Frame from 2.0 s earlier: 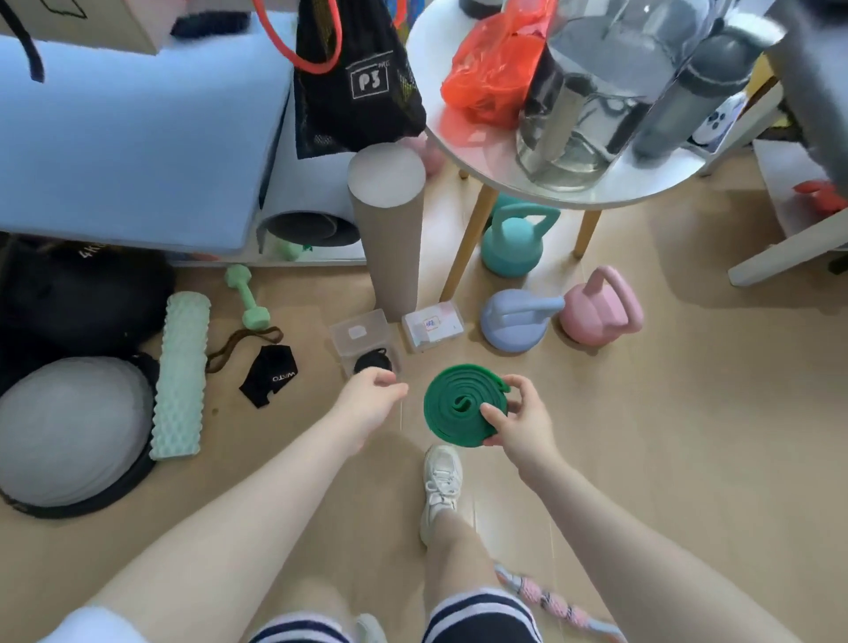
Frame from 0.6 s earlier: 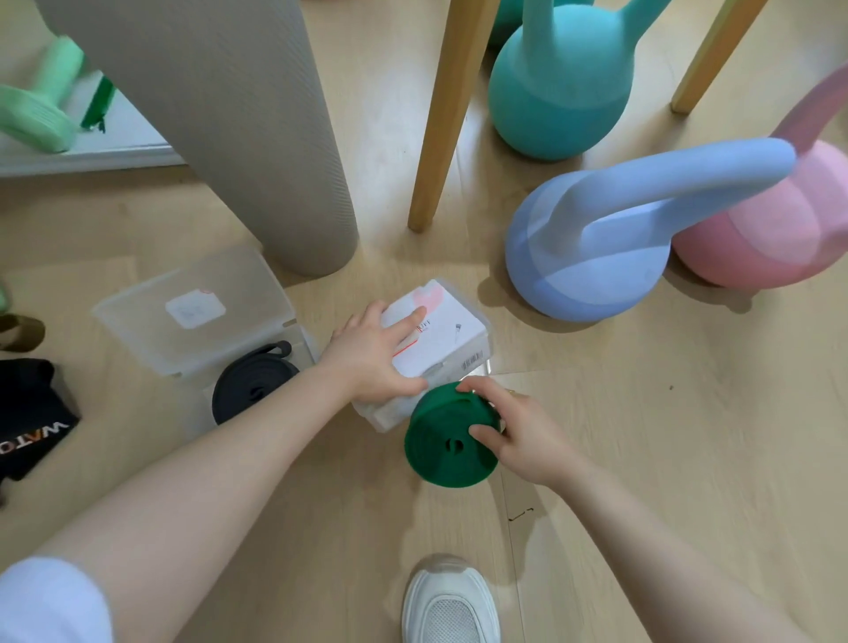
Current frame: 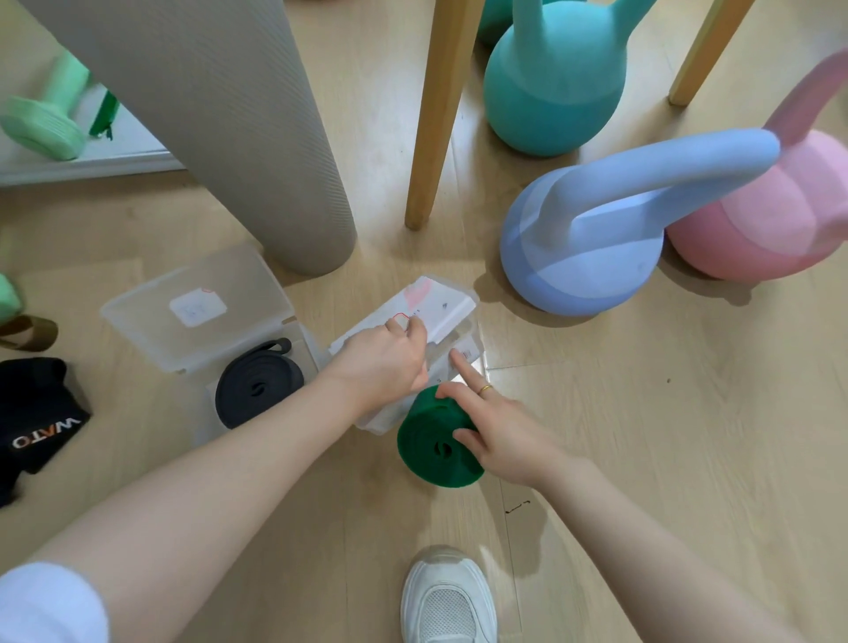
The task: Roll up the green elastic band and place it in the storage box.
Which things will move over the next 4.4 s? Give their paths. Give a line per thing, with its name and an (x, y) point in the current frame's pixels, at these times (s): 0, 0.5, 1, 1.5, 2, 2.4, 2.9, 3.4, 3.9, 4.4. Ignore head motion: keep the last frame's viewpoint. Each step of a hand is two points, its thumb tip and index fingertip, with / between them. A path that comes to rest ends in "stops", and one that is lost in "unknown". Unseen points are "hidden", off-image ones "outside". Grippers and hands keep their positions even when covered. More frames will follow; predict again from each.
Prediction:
green rolled elastic band: (441, 437) (468, 412) (424, 375) (419, 377) (417, 372) (414, 374) (405, 378) (405, 378) hidden hidden
plastic box with white paper in lid: (413, 345) (416, 365) (385, 340) (388, 333) (388, 333) (388, 333) (390, 341) (395, 340) (413, 374) (414, 355)
left hand: (414, 371)/(390, 351) (393, 318)/(404, 282) (378, 372)/(386, 331) (419, 426)/(391, 377) (403, 449)/(378, 397) (395, 443)/(377, 390) (352, 385)/(341, 343) (318, 315)/(283, 273) (398, 445)/(393, 367) (394, 434)/(382, 366)
right hand: (459, 428)/(440, 396) (507, 401)/(505, 369) (448, 364)/(458, 345) (439, 405)/(451, 351) (462, 374)/(453, 355) (443, 376)/(444, 337) (464, 349)/(463, 332) (467, 232)/(423, 260) (451, 397)/(445, 418) (431, 384)/(427, 388)

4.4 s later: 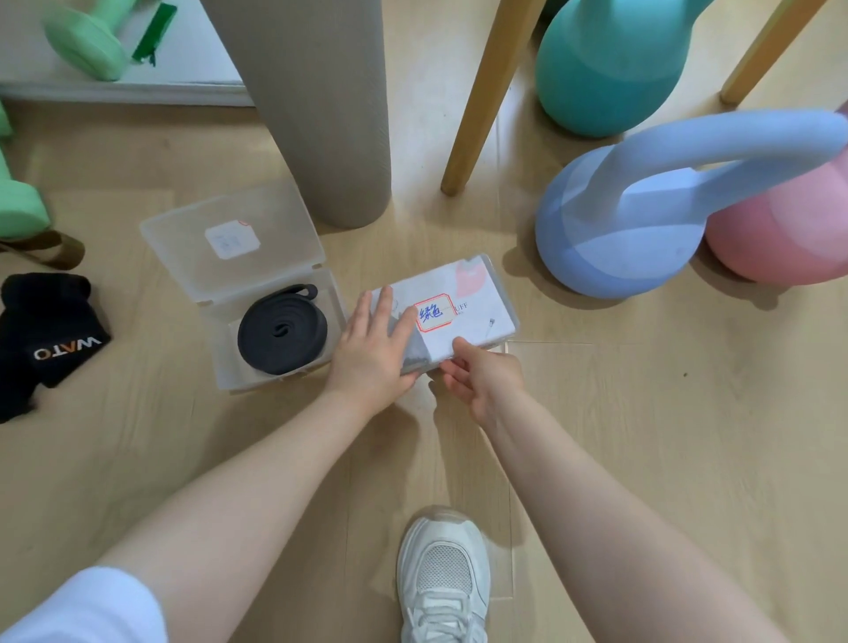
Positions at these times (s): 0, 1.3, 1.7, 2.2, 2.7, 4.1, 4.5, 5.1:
translucent plastic box with black band: (249, 288) (246, 297) (282, 322) (279, 323) (274, 325) (300, 304) stops
left hand: (411, 391)/(406, 324) (167, 254)/(121, 226) (272, 416)/(241, 330) (272, 387)/(239, 324) (268, 372)/(234, 299) (267, 310)/(214, 266) (266, 305)/(213, 259) (266, 287)/(219, 257)
right hand: (454, 345)/(451, 348) (275, 197)/(273, 208) (332, 360)/(295, 318) (305, 360)/(275, 289) (301, 365)/(244, 270) (293, 306)/(288, 245) (291, 299)/(291, 254) (299, 288)/(276, 258)

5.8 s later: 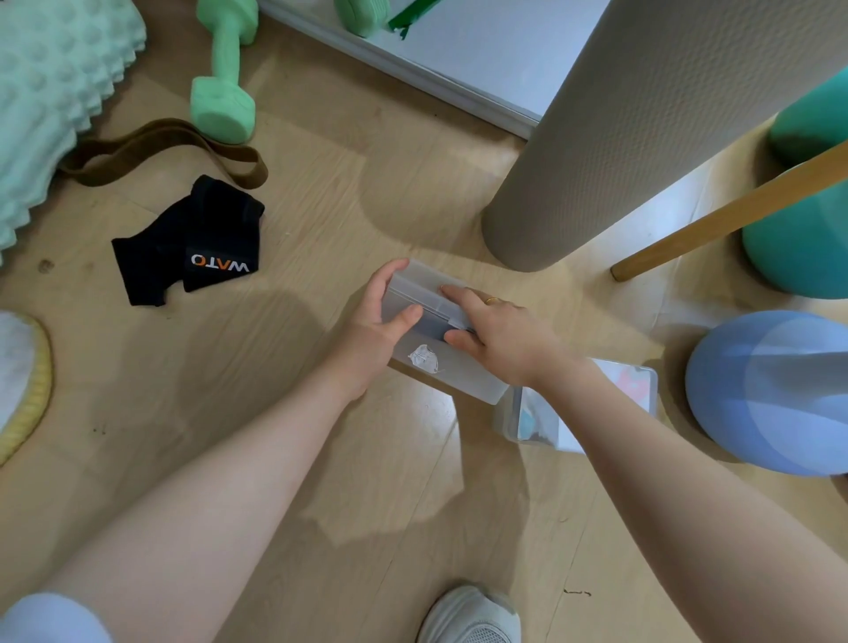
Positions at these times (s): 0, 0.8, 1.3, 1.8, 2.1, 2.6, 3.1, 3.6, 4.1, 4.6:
translucent plastic box with black band: (448, 330) (451, 328) (452, 332) (400, 331) (415, 336) (426, 360) (422, 361) (424, 380) (414, 397) (420, 339)
left hand: (418, 306)/(412, 260) (419, 307)/(408, 273) (416, 297)/(420, 300) (356, 323)/(353, 306) (381, 333)/(364, 295) (413, 331)/(400, 310) (405, 334)/(386, 298) (406, 350)/(383, 316) (351, 353)/(358, 343) (383, 360)/(377, 308)
right hand: (443, 325)/(441, 278) (429, 373)/(472, 301) (429, 380)/(470, 310) (453, 329)/(453, 313) (468, 343)/(478, 328) (437, 333)/(439, 320) (426, 345)/(432, 318) (435, 365)/(436, 339) (470, 384)/(476, 377) (486, 373)/(504, 330)

